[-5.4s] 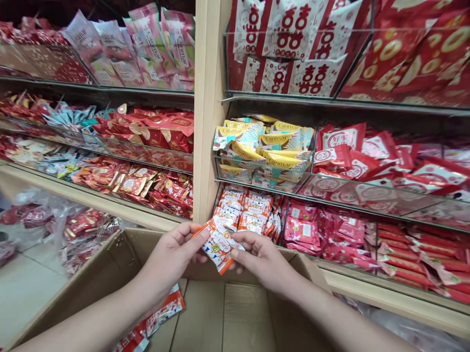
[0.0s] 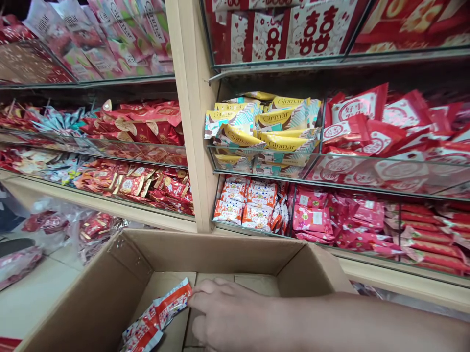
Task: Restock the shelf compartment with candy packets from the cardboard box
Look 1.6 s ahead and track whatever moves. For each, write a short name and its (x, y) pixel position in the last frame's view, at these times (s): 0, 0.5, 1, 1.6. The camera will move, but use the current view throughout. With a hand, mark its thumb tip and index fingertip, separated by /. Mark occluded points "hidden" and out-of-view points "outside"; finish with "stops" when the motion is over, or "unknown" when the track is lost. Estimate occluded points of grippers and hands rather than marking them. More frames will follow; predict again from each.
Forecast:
orange and white candy packet: hidden hidden outside (214, 243)
right hand: (203, 342)/(215, 336) (205, 345)/(217, 337) (204, 290)/(205, 297) (211, 252)/(215, 244)

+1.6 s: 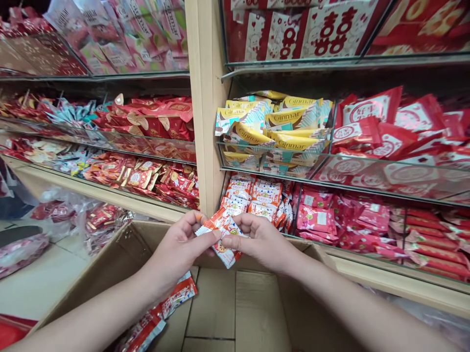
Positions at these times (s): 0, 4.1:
left hand: (226, 232)/(214, 227) (220, 246)/(225, 233)
right hand: (220, 244)/(222, 237) (259, 175)/(262, 173)

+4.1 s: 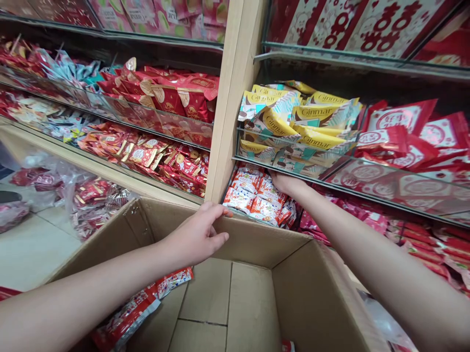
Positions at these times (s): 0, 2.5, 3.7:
orange and white candy packet: hidden (252, 312) (255, 216)
left hand: (227, 233)/(233, 221) (254, 308)/(257, 302) (249, 250)/(243, 239)
right hand: (267, 169)/(268, 168) (239, 272)/(234, 273) (265, 231)/(260, 224)

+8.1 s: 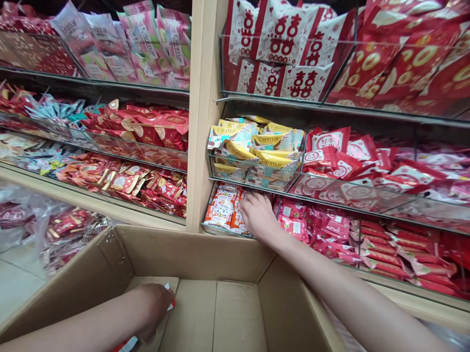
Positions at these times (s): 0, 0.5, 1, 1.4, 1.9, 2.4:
orange and white candy packet: (169, 298) (170, 301) (202, 300) (220, 255) stops
left hand: (145, 343)/(165, 315) outside/(173, 301) (207, 300)/(208, 289) (222, 274)/(222, 244) (213, 237)/(217, 230) (221, 247)/(213, 239)
right hand: (242, 208)/(240, 203) (220, 210)/(218, 213) (222, 246)/(215, 241) (232, 250)/(231, 243) (241, 263)/(230, 265) (235, 260)/(229, 253)

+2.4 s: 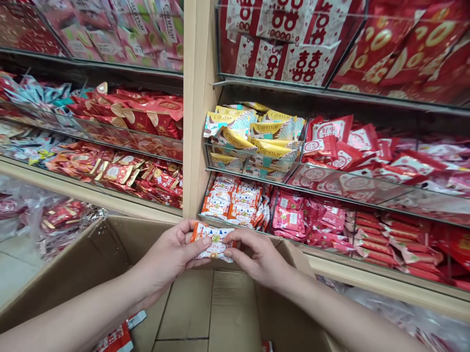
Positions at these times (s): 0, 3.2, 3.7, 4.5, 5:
left hand: (217, 236)/(209, 229) outside/(211, 342) (199, 351)/(217, 313) (216, 234)/(222, 249) (222, 260)/(223, 239)

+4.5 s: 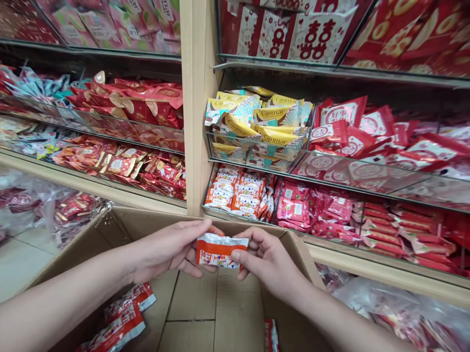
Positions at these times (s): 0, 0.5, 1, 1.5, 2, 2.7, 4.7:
orange and white candy packet: (222, 251) (217, 250) (249, 202) hidden hidden hidden hidden
left hand: (218, 223)/(224, 239) (224, 249)/(225, 229) (218, 232)/(216, 218) (218, 258)/(228, 248) (218, 279)/(231, 269) (218, 289)/(233, 278) unknown
right hand: (231, 255)/(233, 246) (240, 246)/(240, 226) (265, 205)/(254, 200) (256, 188)/(259, 176) (256, 178)/(258, 181) (256, 183)/(256, 181) (226, 282)/(218, 260)

